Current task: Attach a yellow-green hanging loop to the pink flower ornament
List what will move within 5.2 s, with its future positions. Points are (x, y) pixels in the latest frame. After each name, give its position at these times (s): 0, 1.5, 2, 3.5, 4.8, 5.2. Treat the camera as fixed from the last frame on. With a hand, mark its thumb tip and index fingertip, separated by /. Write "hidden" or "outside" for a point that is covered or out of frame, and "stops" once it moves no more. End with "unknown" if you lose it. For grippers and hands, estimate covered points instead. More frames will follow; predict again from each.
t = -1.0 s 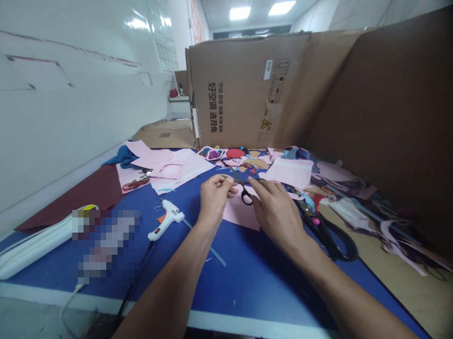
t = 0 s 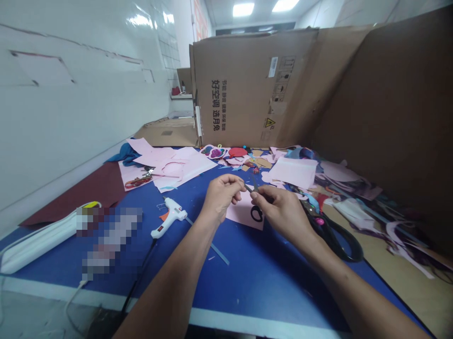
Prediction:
small black-handled scissors: (254, 200) (253, 201) (251, 201) (249, 199) (244, 231) (242, 234)
left hand: (245, 185)/(243, 184) (243, 184)/(242, 185) (239, 183)/(239, 183) (249, 181)/(247, 187) (258, 215)/(261, 223) (257, 216)/(261, 223)
right hand: (253, 194)/(254, 204) (252, 193)/(253, 204) (249, 194)/(251, 206) (262, 179)/(261, 195) (274, 213)/(263, 210) (278, 208)/(270, 205)

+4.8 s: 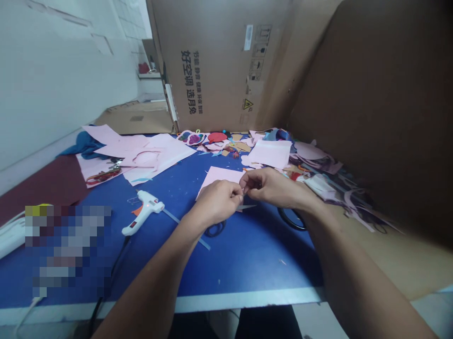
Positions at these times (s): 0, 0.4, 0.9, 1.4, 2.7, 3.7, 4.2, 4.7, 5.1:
small black-handled scissors: (223, 217) (221, 219) (226, 200) (228, 184) (229, 172) (225, 178) (228, 175) (222, 173) (226, 176)
left hand: (236, 199)/(240, 206) (235, 200)/(239, 206) (245, 176)/(241, 182) (242, 171)/(244, 177) (230, 167)/(224, 171) (208, 162)/(206, 165) (213, 160)/(209, 162) (220, 161)/(216, 168) (226, 165)/(222, 171)
right hand: (252, 195)/(241, 193) (255, 190)/(248, 188) (245, 170)/(237, 167) (243, 166)/(245, 170) (228, 172)/(227, 178) (225, 179)/(221, 184) (226, 174)/(227, 182) (233, 167)/(235, 174) (241, 159)/(246, 171)

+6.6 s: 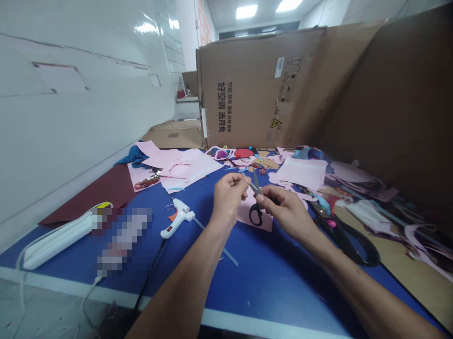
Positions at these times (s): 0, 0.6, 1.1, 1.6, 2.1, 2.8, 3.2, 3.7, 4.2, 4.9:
small black-handled scissors: (257, 194) (260, 195) (253, 183) (254, 187) (267, 187) (275, 189) (274, 190) (279, 181) (286, 177) (294, 171)
square pink felt sheet: (248, 208) (248, 208) (248, 208) (248, 208) (248, 208) (248, 208) (259, 206) (265, 188) (275, 190) (280, 187)
left hand: (253, 177)/(246, 182) (237, 165)/(240, 179) (258, 179)/(255, 187) (253, 181)/(250, 188) (250, 176)/(248, 181) (235, 184)/(229, 180) (245, 197)/(241, 190) (242, 190)/(241, 180) (255, 201)/(254, 195) (259, 202)/(257, 202)
right hand: (257, 196)/(260, 204) (256, 193)/(260, 202) (263, 198)/(252, 182) (265, 194)/(256, 185) (268, 194)/(265, 182) (270, 187)/(271, 192) (269, 187)/(269, 192) (279, 180)/(273, 183) (286, 177)/(276, 177) (297, 170)/(282, 170)

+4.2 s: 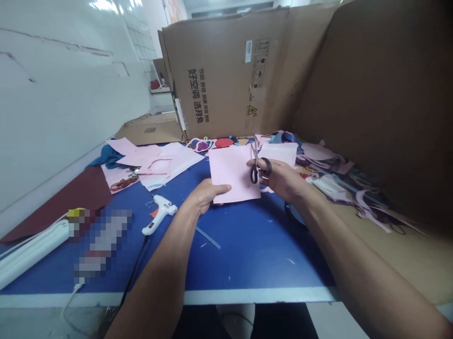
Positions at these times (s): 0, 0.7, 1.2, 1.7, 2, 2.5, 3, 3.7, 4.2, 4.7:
small black-handled scissors: (257, 162) (263, 156) (262, 155) (253, 160) (237, 172) (233, 175) stops
square pink felt sheet: (234, 174) (236, 172) (235, 173) (197, 154) (186, 152) (180, 150) (179, 151) (185, 148) stops
left hand: (232, 188)/(232, 183) (236, 189)/(235, 189) (235, 186)/(235, 183) (212, 166)/(212, 165) (209, 162)/(208, 160) (211, 161)/(210, 160) (212, 161)/(211, 160) stops
right hand: (256, 162)/(249, 163) (265, 155)/(254, 156) (263, 155)/(255, 154) (248, 168)/(245, 161) (233, 182)/(232, 173) (229, 184)/(227, 175) (228, 182)/(227, 176) stops

